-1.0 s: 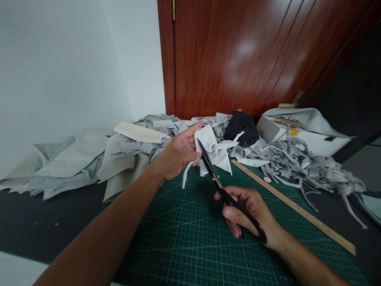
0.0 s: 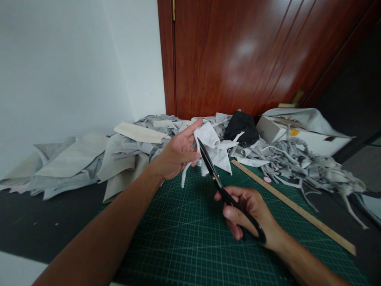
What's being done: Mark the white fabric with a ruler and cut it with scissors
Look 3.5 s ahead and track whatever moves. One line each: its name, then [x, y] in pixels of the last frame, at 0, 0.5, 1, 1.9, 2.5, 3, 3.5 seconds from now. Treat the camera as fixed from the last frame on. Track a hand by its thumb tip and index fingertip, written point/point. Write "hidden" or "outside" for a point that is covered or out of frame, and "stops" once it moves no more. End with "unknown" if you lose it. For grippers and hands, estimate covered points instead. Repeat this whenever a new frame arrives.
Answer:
white fabric piece: [205, 145] [203, 148] [201, 154] [201, 153] [198, 155] [195, 162] [196, 162]
left hand: [208, 158]/[206, 120] [199, 139]/[205, 127] [196, 137]/[202, 130] [199, 140]/[202, 130] [198, 139]/[190, 130] [197, 141]/[193, 138] [198, 141]/[196, 144]
right hand: [218, 211]/[215, 204] [213, 212]/[213, 206] [210, 221]/[213, 208] [213, 215]/[214, 205] [211, 212]/[213, 203] [208, 209]/[213, 204] [206, 208]/[212, 204]

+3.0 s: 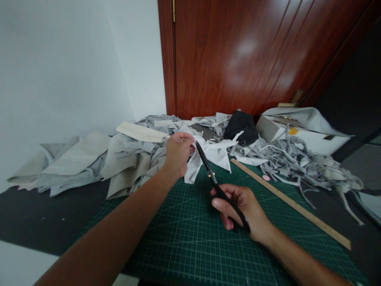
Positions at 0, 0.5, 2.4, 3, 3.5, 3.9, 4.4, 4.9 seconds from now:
black scissors: [214, 181] [214, 182] [223, 177] [228, 175] [231, 174] stops
white fabric piece: [194, 160] [196, 161] hidden [230, 158] [231, 158] [231, 156] [228, 156] [228, 156]
right hand: [207, 204]/[212, 200] [205, 203]/[211, 200] [221, 179]/[223, 201] [225, 179]/[225, 192] [227, 178]/[225, 186] [228, 177]/[225, 185] [230, 177]/[229, 193] [231, 178]/[231, 196]

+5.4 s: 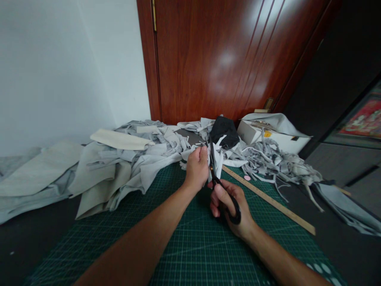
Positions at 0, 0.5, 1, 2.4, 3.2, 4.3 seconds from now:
white fabric piece: [212, 162] [212, 163] [211, 163] [211, 167] [207, 171] [205, 171]
left hand: [205, 146]/[207, 159] [202, 145]/[204, 158] [202, 146]/[203, 159] [211, 151]/[207, 158] [206, 150]/[205, 151] [202, 149]/[203, 151]
right hand: [213, 185]/[213, 196] [211, 187]/[209, 194] [207, 189]/[207, 196] [213, 183]/[210, 194] [211, 182]/[211, 196] [204, 186]/[209, 195]

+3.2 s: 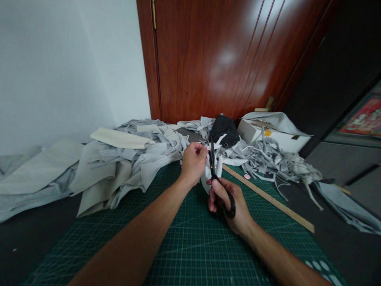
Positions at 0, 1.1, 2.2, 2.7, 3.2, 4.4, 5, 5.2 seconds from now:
left hand: [206, 148]/[205, 149] [201, 148]/[203, 150] [205, 148]/[201, 147] [199, 144]/[198, 146] [197, 141]/[197, 149] [200, 143]/[201, 154] stops
right hand: [210, 180]/[211, 195] [204, 184]/[209, 193] [206, 182]/[209, 195] [204, 186]/[206, 192] [204, 189]/[205, 190] [203, 188]/[208, 193] [204, 186]/[207, 192] [205, 186]/[207, 192]

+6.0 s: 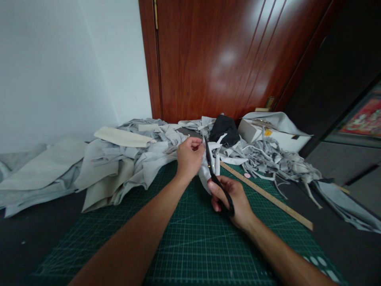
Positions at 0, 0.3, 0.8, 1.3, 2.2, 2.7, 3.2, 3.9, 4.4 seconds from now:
right hand: [206, 182]/[208, 188] [204, 183]/[207, 188] [205, 182]/[208, 188] [206, 184]/[212, 191] [208, 182]/[207, 190] [215, 179]/[208, 188] [209, 183]/[212, 199] [206, 185]/[206, 191] [205, 185]/[207, 189]

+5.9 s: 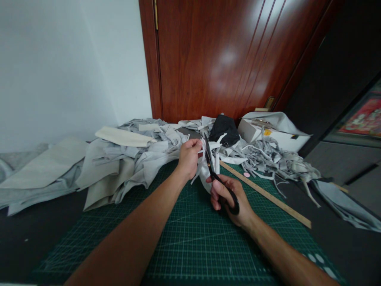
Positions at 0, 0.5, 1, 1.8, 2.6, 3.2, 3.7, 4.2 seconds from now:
black scissors: [213, 173] [213, 173] [213, 173] [212, 173] [211, 174] [212, 175] [211, 175] [234, 155]
left hand: [204, 141]/[203, 146] [206, 140]/[203, 145] [204, 143]/[204, 145] [203, 142]/[204, 145] [203, 142]/[202, 147] [203, 143]/[202, 147] [202, 142]/[203, 145] [185, 144]/[175, 137]
right hand: [211, 181]/[210, 189] [212, 180]/[209, 186] [211, 179]/[214, 193] [209, 181]/[210, 190] [206, 180]/[211, 193] [203, 183]/[211, 194] [202, 183]/[207, 191] [223, 157]/[228, 166]

